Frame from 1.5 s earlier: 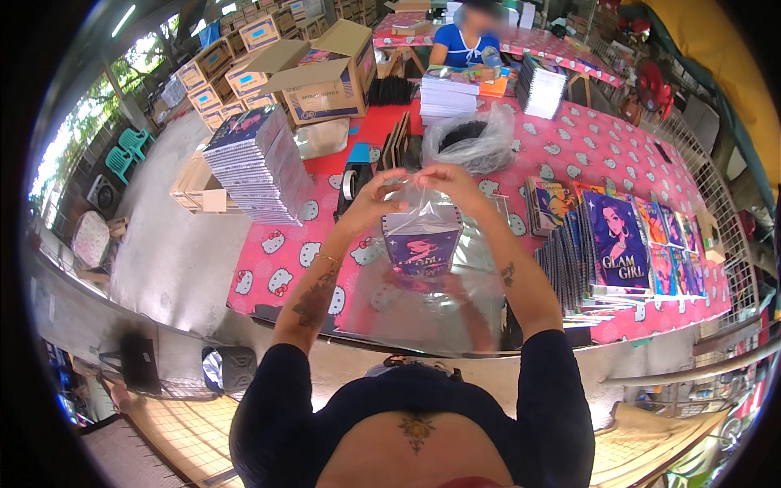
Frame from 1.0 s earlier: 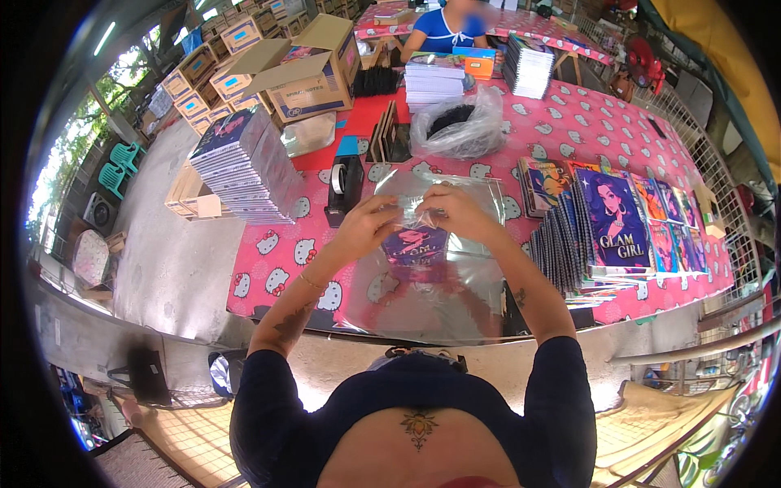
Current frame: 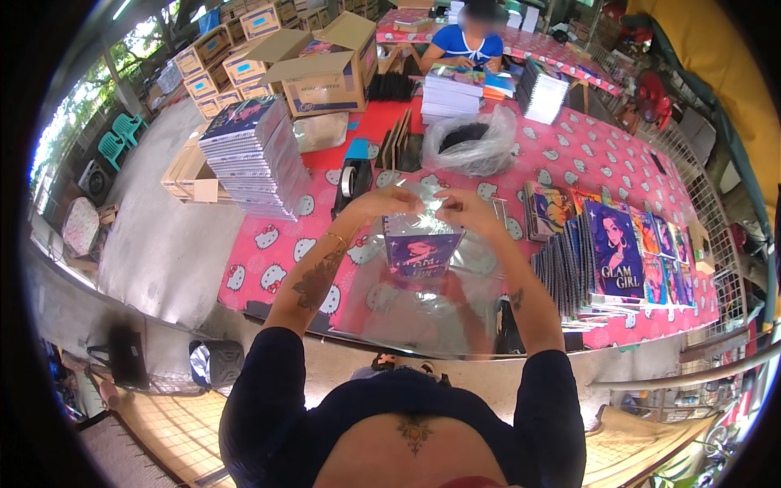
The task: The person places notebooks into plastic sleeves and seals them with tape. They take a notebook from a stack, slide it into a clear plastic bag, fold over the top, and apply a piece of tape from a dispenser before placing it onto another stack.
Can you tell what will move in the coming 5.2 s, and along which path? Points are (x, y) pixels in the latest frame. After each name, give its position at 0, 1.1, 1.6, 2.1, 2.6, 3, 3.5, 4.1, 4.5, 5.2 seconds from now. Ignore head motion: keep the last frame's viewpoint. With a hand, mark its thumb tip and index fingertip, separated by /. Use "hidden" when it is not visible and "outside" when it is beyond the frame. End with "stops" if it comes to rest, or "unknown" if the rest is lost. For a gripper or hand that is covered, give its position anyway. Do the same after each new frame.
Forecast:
plastic-wrapped bundle of purple notebooks: (420, 246) (424, 242) (427, 243) (446, 235) (431, 259) (417, 263) (409, 256) (426, 261) (424, 264) (431, 259)
left hand: (421, 210)/(418, 205) (422, 206)/(415, 198) (435, 213)/(430, 199) (412, 256)/(401, 222) (369, 199)/(371, 190) (349, 210)/(350, 213) (391, 215)/(397, 201) (433, 225)/(438, 221) (444, 226)/(445, 194) (420, 227)/(426, 204)
right hand: (437, 216)/(435, 198) (442, 213)/(442, 201) (444, 212)/(453, 186) (459, 256)/(442, 240) (484, 218)/(483, 208) (420, 243)/(425, 219) (392, 238)/(402, 212) (445, 277)/(440, 248) (450, 247)/(449, 226) (448, 238)/(445, 194)

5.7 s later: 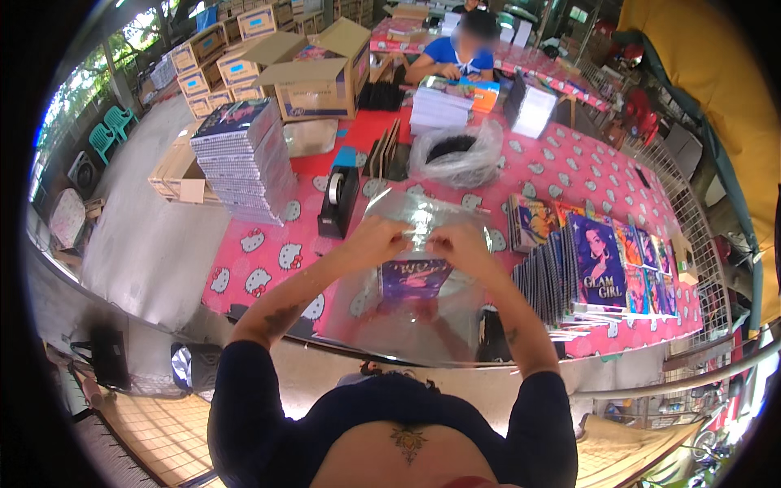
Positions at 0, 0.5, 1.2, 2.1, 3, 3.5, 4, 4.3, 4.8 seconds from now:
plastic-wrapped bundle of purple notebooks: (415, 271) (414, 263) (419, 266) (420, 267) (228, 108) stops
bundle of Glam Girl notebooks with blue backs: (598, 261) (598, 261) (598, 261) (598, 261) (598, 261) (598, 265) (594, 260) (611, 265) (396, 248)
left hand: (406, 252)/(405, 235) (396, 204)/(393, 207) (326, 227)/(327, 230) (390, 265)/(391, 240) (213, 110)/(191, 149) (572, 263)/(556, 250) (557, 258)/(555, 253) (548, 285)/(573, 256) (372, 272)/(361, 234)
right hand: (430, 260)/(432, 245) (431, 237)/(432, 225) (438, 236)/(437, 227) (437, 261)/(450, 237) (526, 292)/(538, 264) (617, 266)/(611, 274) (616, 252)/(607, 249) (640, 265)/(630, 249) (453, 271)/(468, 213)

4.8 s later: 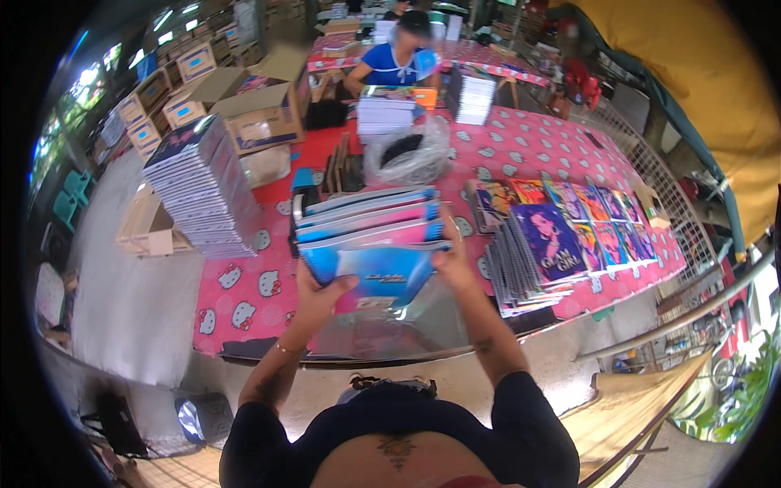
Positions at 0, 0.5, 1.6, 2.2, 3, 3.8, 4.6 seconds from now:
bundle of Glam Girl notebooks with blue backs: (370, 248) (251, 287) (260, 287) (392, 269) stops
clear plastic wrapping sheet: (397, 311) (397, 311) (397, 311) (397, 311) (403, 280) (405, 253) (404, 222)
left hand: (352, 277)/(334, 243) (254, 311)/(242, 290) (257, 299)/(237, 274) (375, 261)/(364, 272) (356, 344)/(353, 333) (325, 281)/(326, 277) (393, 226)/(394, 224)
right hand: (427, 259)/(430, 203) (261, 296)/(273, 250) (272, 303)/(269, 262) (429, 269)/(426, 276) (438, 335)/(433, 333) (468, 286)/(464, 280) (384, 306)/(385, 282)

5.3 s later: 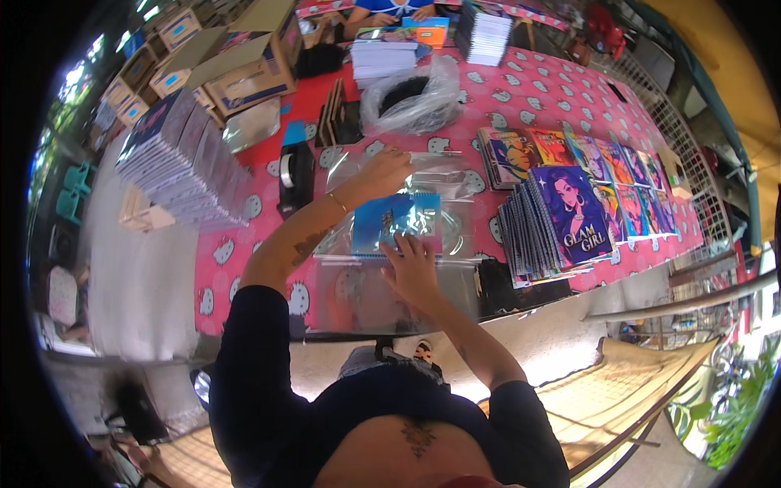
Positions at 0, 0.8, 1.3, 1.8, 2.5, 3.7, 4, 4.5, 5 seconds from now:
bundle of Glam Girl notebooks with blue backs: (397, 226) (398, 223) (397, 225) (400, 225) (396, 223) (369, 226) (371, 225) (370, 225) (383, 227)
clear plastic wrapping sheet: (397, 213) (396, 225) (394, 218) (395, 219) (396, 221) (361, 209) (362, 206) (357, 208) (380, 204)
left hand: (402, 180)/(412, 166) (400, 235)/(403, 225) (321, 223)/(314, 211) (286, 219)/(287, 220) (404, 240)/(383, 240) (281, 184)/(273, 182) (294, 208)/(296, 209) (327, 186)/(334, 166) (364, 186)/(371, 181)
right hand: (387, 271)/(386, 245) (395, 262)/(400, 236) (415, 263)/(417, 234) (417, 264)/(418, 234) (407, 254)/(413, 233) (373, 230)/(367, 204) (343, 215)/(339, 178) (333, 221)/(332, 186) (416, 238)/(419, 198)

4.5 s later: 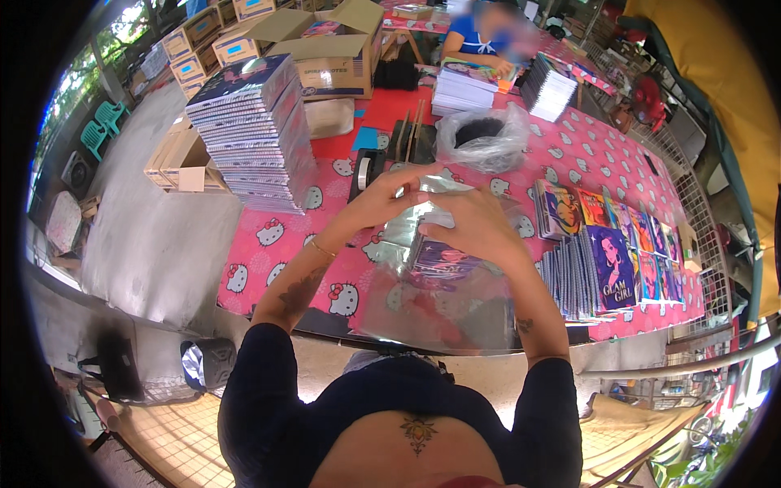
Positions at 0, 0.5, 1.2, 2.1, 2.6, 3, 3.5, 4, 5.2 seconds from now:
bundle of Glam Girl notebooks with blue backs: (448, 246) (456, 251) (449, 252) (457, 258) (458, 255) (452, 252) (447, 251) (451, 248) (465, 241)
clear plastic wrapping sheet: (445, 228) (461, 229) (451, 229) (458, 241) (459, 238) (452, 230) (446, 231) (448, 232) (471, 232)
left hand: (423, 202)/(433, 184) (454, 210)/(462, 207) (441, 217)/(438, 181) (457, 226)/(457, 208) (447, 240)/(448, 218) (445, 230)/(441, 203) (417, 187)/(412, 184) (345, 220)/(347, 223) (469, 243)/(463, 209)
right hand: (428, 235)/(431, 203) (486, 266)/(495, 232) (461, 196)/(455, 185) (462, 246)/(464, 224) (460, 244)/(457, 220) (460, 230)/(463, 194) (468, 219)/(467, 205) (471, 217)/(469, 205) (430, 291)/(407, 277)

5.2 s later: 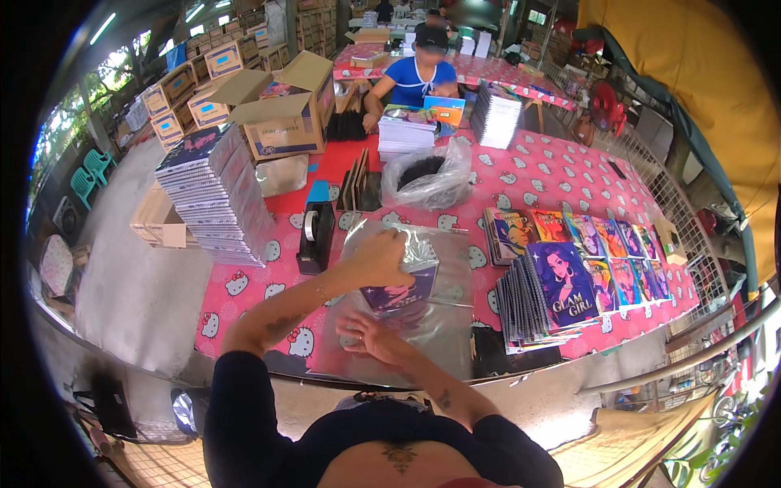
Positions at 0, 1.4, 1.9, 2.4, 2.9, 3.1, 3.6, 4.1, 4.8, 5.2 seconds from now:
bundle of Glam Girl notebooks with blue backs: (400, 278) (388, 299) (399, 295) (399, 305) (402, 300) (397, 300) (401, 296) (397, 301) (402, 294) (404, 295)
clear plastic wrapping sheet: (405, 268) (391, 282) (396, 267) (401, 277) (404, 276) (394, 275) (400, 277) (397, 286) (400, 278) (401, 281)
left hand: (404, 279)/(395, 248) (310, 256)/(309, 251) (368, 252)/(373, 248) (391, 262)/(395, 255) (405, 281)/(410, 252) (376, 227)/(373, 221) (382, 271)/(387, 253) (385, 295)/(388, 280) (344, 239)/(344, 239) (305, 255)/(305, 255)
right hand: (367, 327)/(350, 316) (365, 288)/(367, 260) (410, 244)/(413, 221) (421, 312)/(413, 281) (418, 263)/(419, 236) (394, 250)/(396, 242) (414, 261)/(408, 229) (414, 291)/(412, 283) (408, 265)/(408, 255) (413, 265)/(413, 255)

